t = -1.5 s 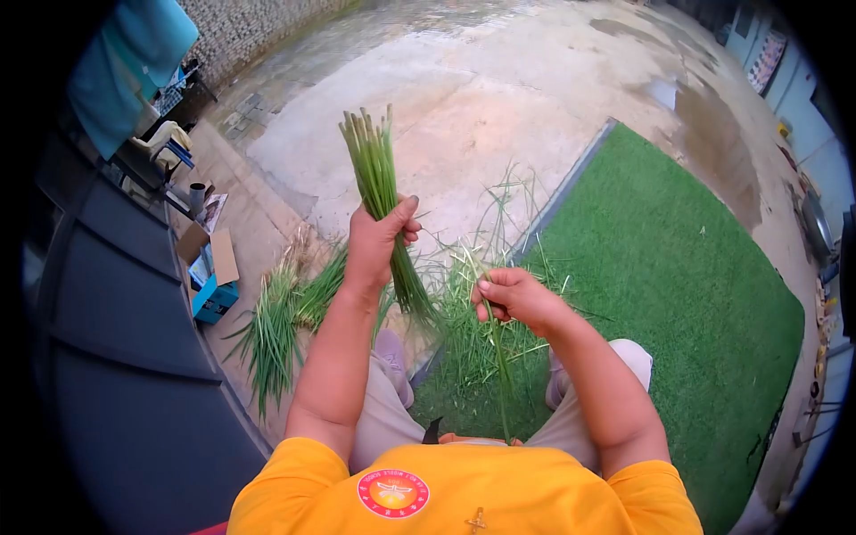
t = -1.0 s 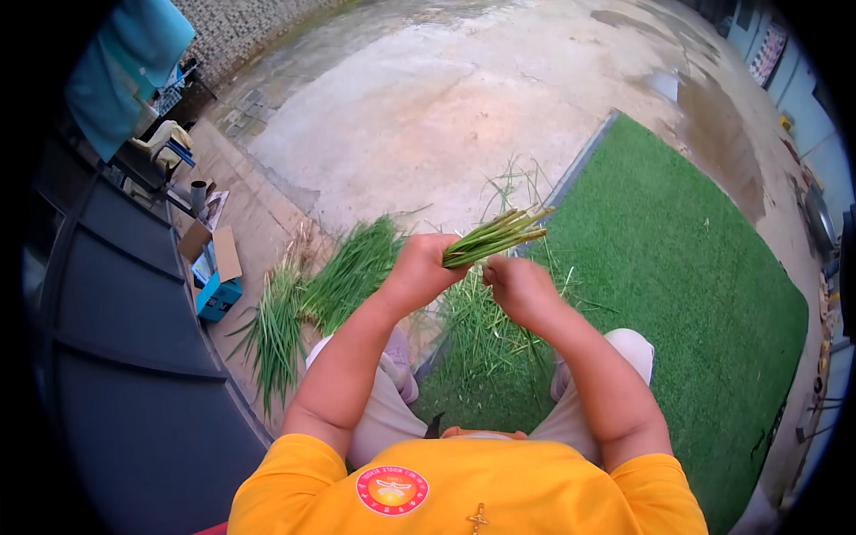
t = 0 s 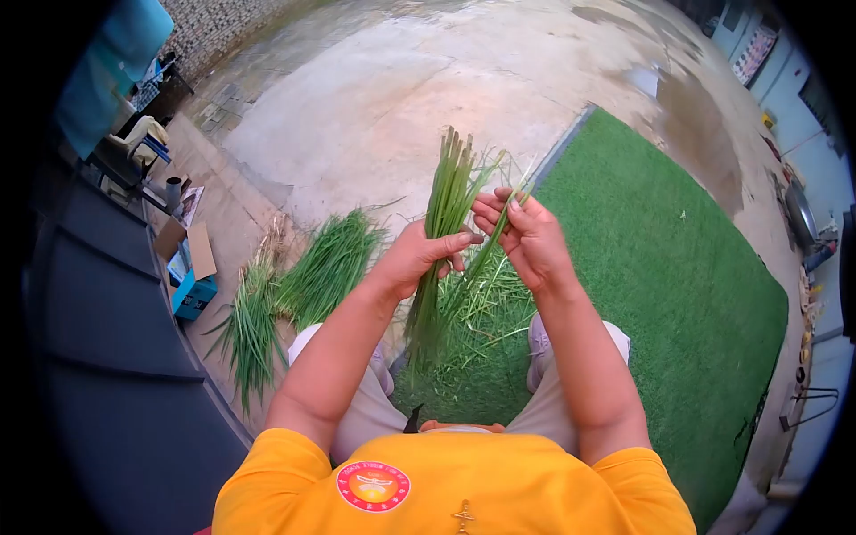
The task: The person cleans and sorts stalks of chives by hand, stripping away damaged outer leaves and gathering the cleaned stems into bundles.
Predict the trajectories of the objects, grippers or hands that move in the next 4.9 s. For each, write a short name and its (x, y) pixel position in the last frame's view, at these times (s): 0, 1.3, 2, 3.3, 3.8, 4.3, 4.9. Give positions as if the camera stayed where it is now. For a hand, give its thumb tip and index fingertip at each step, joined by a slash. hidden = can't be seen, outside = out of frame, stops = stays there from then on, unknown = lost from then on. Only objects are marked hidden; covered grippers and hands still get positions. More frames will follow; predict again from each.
thick bunch of chives: (436, 247) (429, 275) (445, 269) (437, 248) (428, 239) (421, 242) (429, 241)
thin bunch of cleaned chives: (481, 257) (553, 250) (513, 275) (534, 248) (534, 256) (544, 256) (567, 247)
left hand: (467, 234)/(466, 232) (447, 289)/(452, 282) (473, 272)/(486, 263) (450, 256)/(449, 242) (450, 251)/(451, 241) (448, 243)/(447, 235) (454, 238)/(456, 233)
right hand: (514, 198)/(498, 194) (638, 191)/(633, 187) (497, 202)/(492, 204) (502, 247)/(503, 239) (507, 216)/(508, 224) (520, 212)/(515, 209) (599, 181)/(588, 187)

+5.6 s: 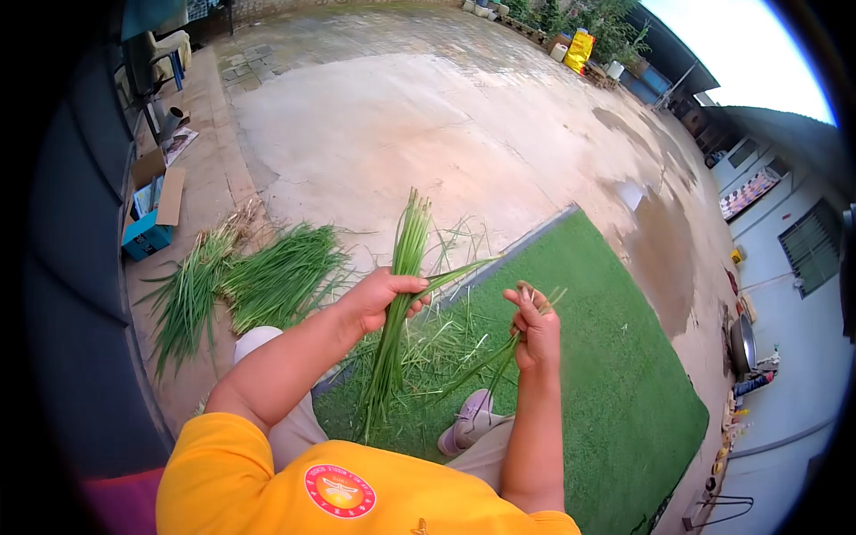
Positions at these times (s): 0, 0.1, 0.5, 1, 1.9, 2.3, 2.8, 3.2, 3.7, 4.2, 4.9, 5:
thick bunch of chives: (399, 297) (413, 310) (375, 269) (425, 303) (431, 308) (402, 301) (390, 295) (373, 263) (432, 308) (420, 306) (421, 300) (417, 299)
thin bunch of cleaned chives: (508, 348) (489, 345) (506, 343) (487, 342) (485, 350) (477, 342) (471, 327) (488, 341) (482, 344) (487, 345) (475, 348) (474, 348)
left hand: (422, 282)/(421, 284) (437, 300)/(436, 301) (397, 249)/(399, 247) (455, 315)/(454, 307) (450, 327)/(448, 328) (419, 320)/(417, 321) (400, 317)/(402, 316) (403, 270)/(407, 259) (457, 322)/(452, 320) (446, 317)/(439, 316) (449, 302)/(445, 303) (446, 297)/(443, 298)
right hand: (528, 290)/(525, 285) (506, 287)/(503, 284) (534, 288)/(529, 289) (498, 293)/(504, 298) (465, 317)/(466, 307) (454, 330)/(453, 319) (462, 322)/(463, 319) (486, 303)/(481, 302) (498, 293)/(492, 294) (503, 285)/(500, 290) (465, 302)/(470, 304) (465, 303)/(470, 306)

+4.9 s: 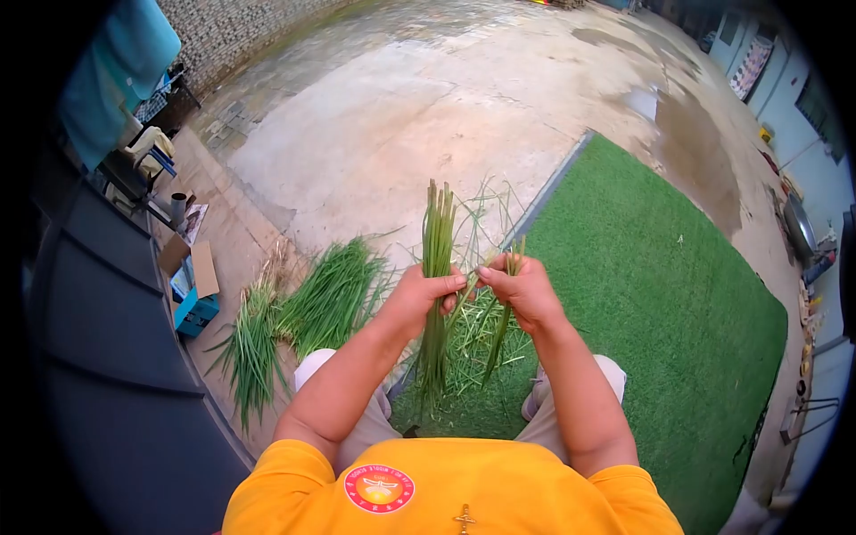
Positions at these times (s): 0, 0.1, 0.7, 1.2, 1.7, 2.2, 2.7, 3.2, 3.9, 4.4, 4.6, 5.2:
thick bunch of chives: (436, 284) (432, 285) (350, 256) (375, 266) (439, 306) (431, 298) (425, 300) (426, 307) (421, 288) (414, 292) (421, 299) (372, 286)
thin bunch of cleaned chives: (506, 314) (505, 315) (556, 283) (546, 270) (492, 305) (511, 296) (527, 287) (502, 304) (528, 304) (526, 293) (498, 304) (572, 273)
left hand: (463, 277)/(461, 279) (459, 273)/(458, 274) (363, 225)/(362, 214) (390, 242)/(398, 233) (461, 301)/(472, 295) (454, 280)/(454, 279) (448, 282)/(448, 279) (446, 287)/(449, 284) (446, 279)/(446, 279) (437, 276)/(440, 279) (446, 285)/(446, 287) (399, 287)/(400, 284)
right hand: (480, 271)/(488, 271) (481, 272)/(488, 273) (601, 225)/(591, 225) (610, 213)/(593, 216) (469, 252)/(468, 254) (519, 234)/(514, 235) (551, 220)/(545, 227) (492, 246)/(495, 254) (497, 261)/(501, 266) (492, 255)/(492, 245) (499, 243)/(494, 246) (632, 221)/(620, 219)

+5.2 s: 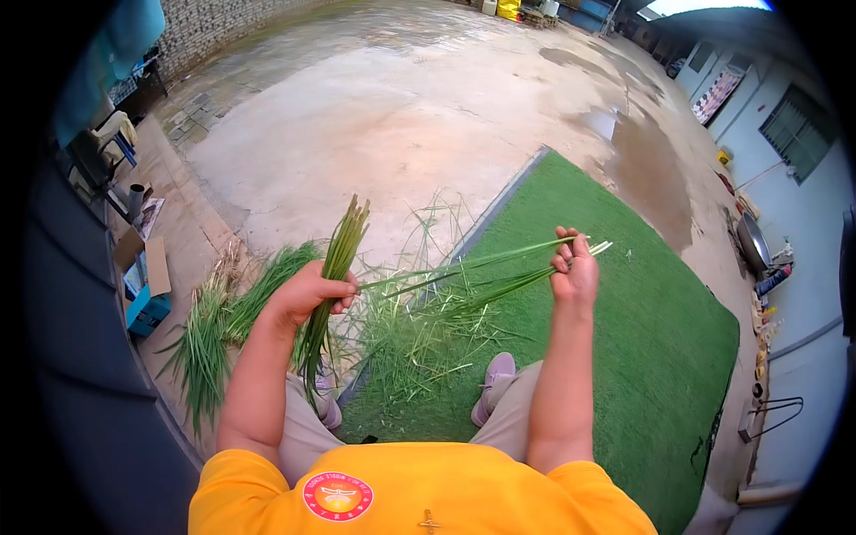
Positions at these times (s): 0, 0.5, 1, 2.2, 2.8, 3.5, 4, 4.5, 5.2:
thick bunch of chives: (328, 288) (307, 267) (367, 300) (394, 310) (391, 300) (392, 290) (392, 298) (384, 292) (370, 291)
thin bunch of cleaned chives: (522, 281) (532, 266) (476, 307) (459, 314) (468, 292) (457, 316) (453, 320) (465, 317) (436, 322)
left hand: (353, 290)/(355, 286) (324, 259)/(329, 253) (385, 286)/(395, 278) (412, 294)/(418, 286) (416, 300)/(414, 288) (413, 294)/(412, 286) (416, 295)/(419, 287) (410, 297)/(409, 293) (393, 291)/(394, 284)
right hand: (581, 233)/(570, 231) (605, 245)/(595, 239) (509, 236)/(495, 244) (459, 258)/(458, 263) (444, 272)/(445, 273) (427, 271)/(433, 273) (427, 281)/(430, 283) (435, 290)/(440, 295) (415, 276)/(417, 279)

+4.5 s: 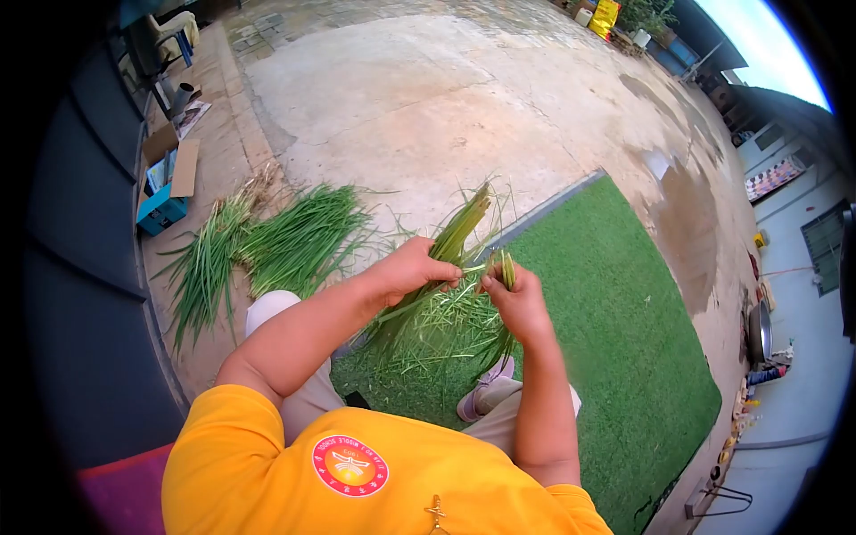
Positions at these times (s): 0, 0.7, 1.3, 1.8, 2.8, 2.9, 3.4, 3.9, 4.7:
thick bunch of chives: (435, 265) (422, 260) (416, 249) (437, 260) (405, 243) (415, 253) (395, 241) (369, 224) (400, 240)
thin bunch of cleaned chives: (506, 314) (478, 311) (508, 301) (491, 313) (537, 311) (509, 310) (544, 284) (559, 290) (550, 304)
left hand: (460, 277)/(459, 273) (446, 266)/(448, 260) (444, 251)/(445, 250) (465, 266)/(466, 266) (434, 227)/(435, 230) (445, 242)/(446, 243) (423, 231)/(422, 233) (393, 202)/(396, 204) (427, 238)/(430, 238)
right hand: (484, 278)/(487, 285) (473, 259)/(472, 262) (530, 244)/(525, 250) (487, 261)/(488, 273) (537, 251)/(538, 248) (508, 254)/(510, 242) (618, 250)/(606, 248) (632, 267)/(621, 262) (599, 258)/(596, 257)

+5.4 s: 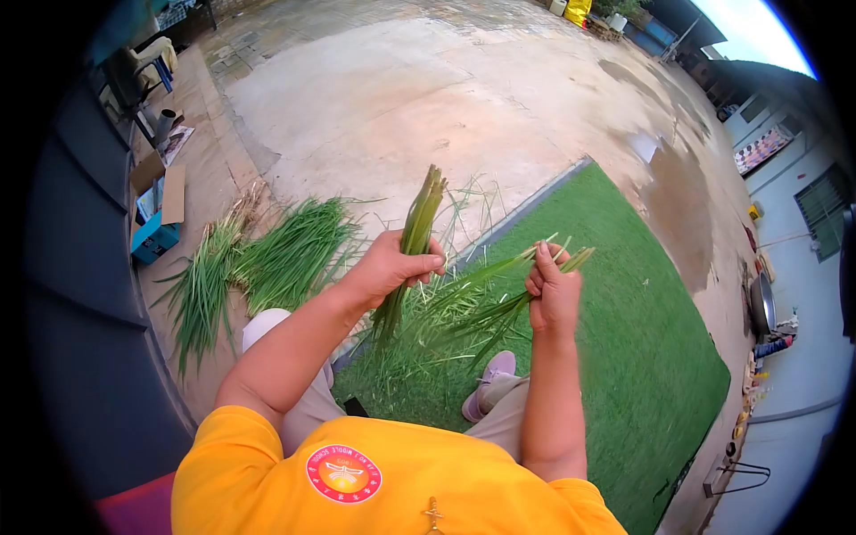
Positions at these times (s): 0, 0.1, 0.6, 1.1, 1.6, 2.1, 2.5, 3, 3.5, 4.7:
thick bunch of chives: (407, 257) (426, 263) (445, 273) (421, 263) (439, 271) (441, 281) (436, 279) (425, 278) (417, 277) (429, 286)
thin bunch of cleaned chives: (511, 305) (498, 305) (492, 315) (505, 314) (497, 308) (491, 308) (491, 310) (487, 315) (484, 312) (492, 307)
left hand: (441, 260)/(439, 256) (458, 276)/(456, 270) (462, 282)/(461, 272) (454, 268)/(453, 265) (462, 292)/(460, 285) (458, 299)/(459, 291) (457, 301)/(455, 299) (450, 300)/(442, 300) (433, 302)/(429, 303) (457, 299)/(451, 297)
right hand: (544, 246)/(542, 248) (523, 246)/(523, 250) (496, 258)/(494, 257) (493, 262)/(499, 273) (482, 260)/(489, 267) (481, 263)/(484, 266) (465, 279)/(471, 269) (456, 292)/(459, 281) (447, 303)/(452, 300) (509, 253)/(500, 254)

